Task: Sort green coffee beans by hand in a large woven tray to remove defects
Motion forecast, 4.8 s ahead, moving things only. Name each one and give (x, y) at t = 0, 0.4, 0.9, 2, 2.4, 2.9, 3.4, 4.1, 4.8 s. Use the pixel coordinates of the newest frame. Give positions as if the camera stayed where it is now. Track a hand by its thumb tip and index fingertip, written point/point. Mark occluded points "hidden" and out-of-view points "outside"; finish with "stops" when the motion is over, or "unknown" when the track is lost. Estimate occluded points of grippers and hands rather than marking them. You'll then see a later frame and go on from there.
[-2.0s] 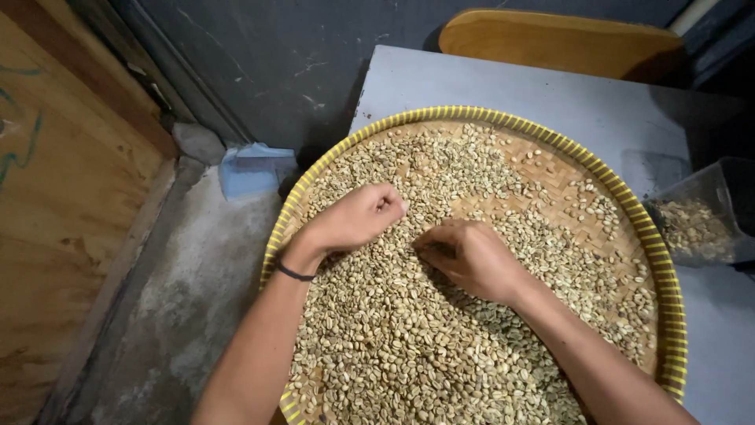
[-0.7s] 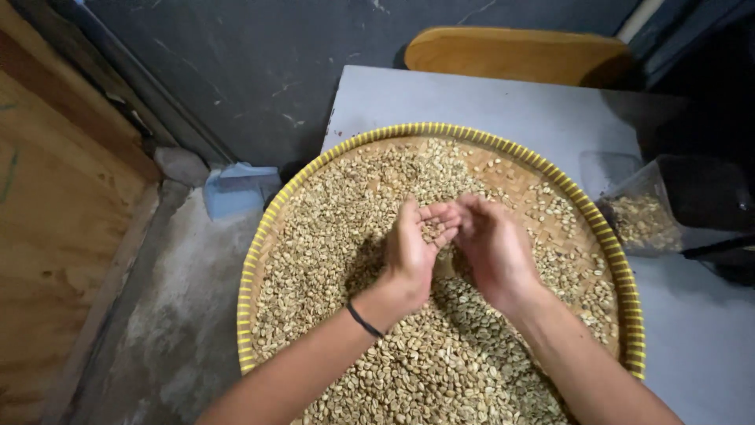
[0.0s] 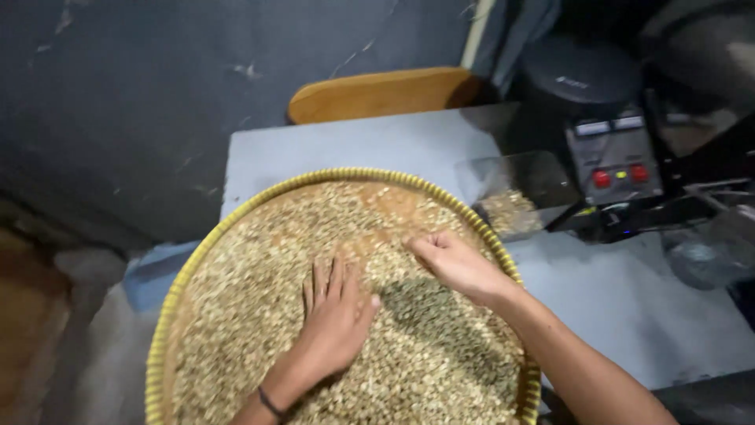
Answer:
pile of green coffee beans: (354, 331) (336, 308) (352, 338) (327, 342) (331, 367) (329, 385) (330, 353) (336, 355) (336, 355)
left hand: (375, 295)/(360, 252) (407, 313)/(390, 266) (314, 294)/(277, 259) (299, 283)/(285, 247) (347, 312)/(334, 274) (354, 310)/(336, 265) (264, 315)/(267, 277) (297, 308)/(300, 306) (292, 302)/(289, 303)
right hand: (403, 238)/(437, 260) (519, 150)/(527, 165) (427, 219)/(418, 218) (297, 252)/(290, 219) (335, 274)/(338, 229) (354, 271)/(340, 233) (343, 286)/(343, 246) (344, 274)/(345, 270) (328, 306)/(318, 305)

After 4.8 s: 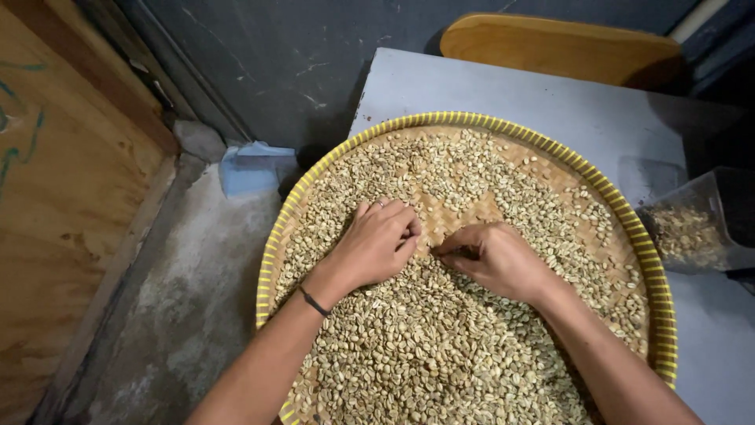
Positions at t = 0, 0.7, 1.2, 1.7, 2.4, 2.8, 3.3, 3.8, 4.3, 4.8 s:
left hand: (413, 244)/(407, 244) (435, 257)/(431, 258) (417, 247)/(424, 247) (435, 263)/(435, 259) (407, 206)/(408, 215) (395, 228)/(404, 232) (392, 247)/(394, 250) (391, 227)/(398, 229) (397, 258)/(396, 264) (381, 200)/(383, 204)
right hand: (451, 263)/(440, 257) (475, 241)/(460, 247) (451, 269)/(444, 265) (481, 231)/(461, 241) (453, 254)/(447, 252) (451, 247)/(443, 235) (426, 249)/(415, 242) (434, 266)/(438, 256) (433, 247)/(425, 246) (424, 267)/(421, 263)

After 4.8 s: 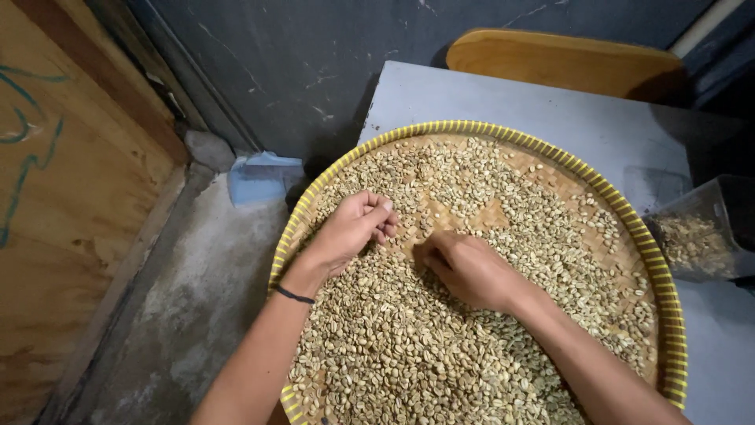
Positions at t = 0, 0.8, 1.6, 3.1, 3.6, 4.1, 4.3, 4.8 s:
left hand: (390, 206)/(392, 210) (415, 253)/(422, 255) (443, 272)/(449, 275) (451, 241)/(453, 240) (455, 248)/(463, 245) (473, 263)/(475, 264) (460, 251)/(461, 253) (462, 255)/(467, 254)
right hand: (431, 274)/(429, 269) (449, 271)/(439, 269) (487, 244)/(480, 252) (495, 245)/(480, 246) (490, 240)/(484, 241) (505, 228)/(493, 241) (491, 245)/(486, 253) (490, 259)/(493, 260)

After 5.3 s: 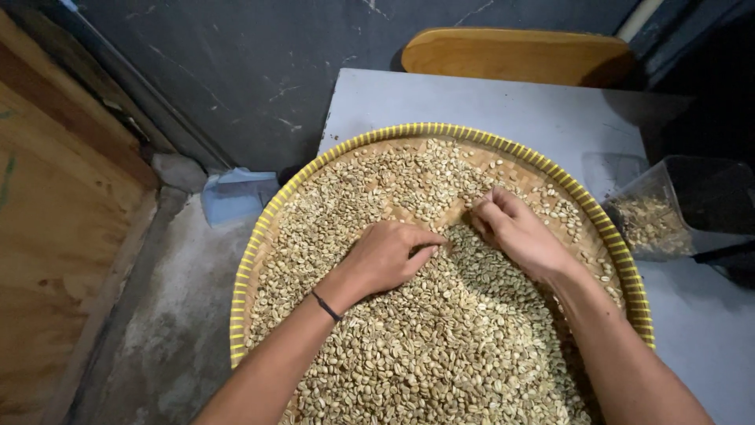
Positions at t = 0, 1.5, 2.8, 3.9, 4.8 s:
left hand: (430, 251)/(445, 248) (389, 199)/(388, 198) (377, 190)/(384, 198) (392, 230)/(401, 230) (407, 248)/(417, 245)
right hand: (480, 210)/(475, 217) (447, 253)/(440, 258) (426, 253)/(426, 241) (430, 230)/(422, 220) (455, 215)/(453, 224)

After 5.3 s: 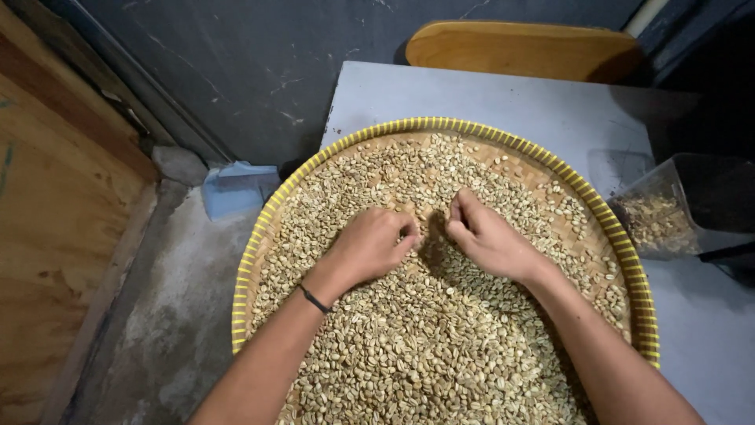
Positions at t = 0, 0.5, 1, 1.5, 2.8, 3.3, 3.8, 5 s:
pile of green coffee beans: (418, 314) (418, 314) (418, 314) (418, 314) (418, 314) (427, 297) (429, 287) (417, 313)
left hand: (406, 252)/(404, 255) (382, 244)/(386, 243) (385, 250)/(394, 243) (373, 251)/(378, 237) (444, 209)/(442, 167) (479, 287)/(477, 230) (490, 288)/(484, 235) (385, 217)/(375, 178)
right hand: (448, 229)/(453, 228) (427, 271)/(436, 274) (440, 252)/(431, 243) (422, 258)/(415, 252) (464, 190)/(422, 229) (589, 163)/(607, 214) (720, 161)/(715, 187) (397, 247)/(398, 201)

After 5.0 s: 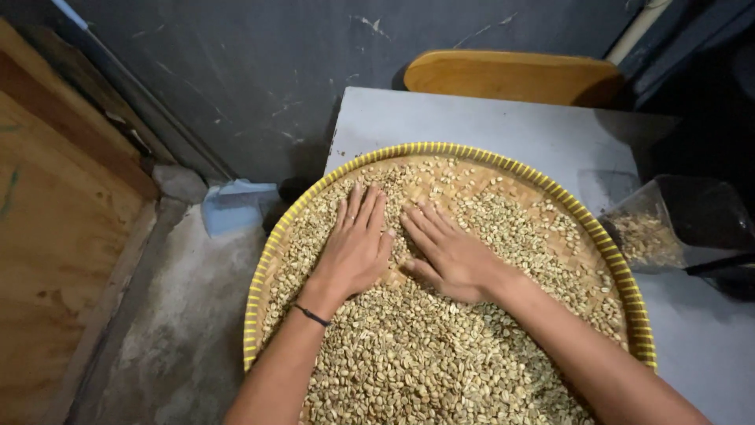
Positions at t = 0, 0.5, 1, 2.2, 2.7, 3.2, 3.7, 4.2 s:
pile of green coffee beans: (422, 328) (424, 331) (421, 331) (421, 324) (424, 320) (421, 304) (426, 313) (435, 323)
left hand: (391, 235)/(381, 198) (392, 232)/(383, 194) (407, 259)/(406, 222) (346, 218)/(355, 201) (378, 228)/(381, 228) (404, 232)/(386, 198) (460, 307)/(436, 258) (446, 331)/(435, 284)
right hand: (404, 264)/(404, 219) (452, 308)/(443, 267) (445, 235)/(439, 228) (423, 226)/(421, 221) (425, 244)/(428, 242) (397, 197)/(398, 197) (472, 266)/(425, 228) (494, 277)/(487, 281)

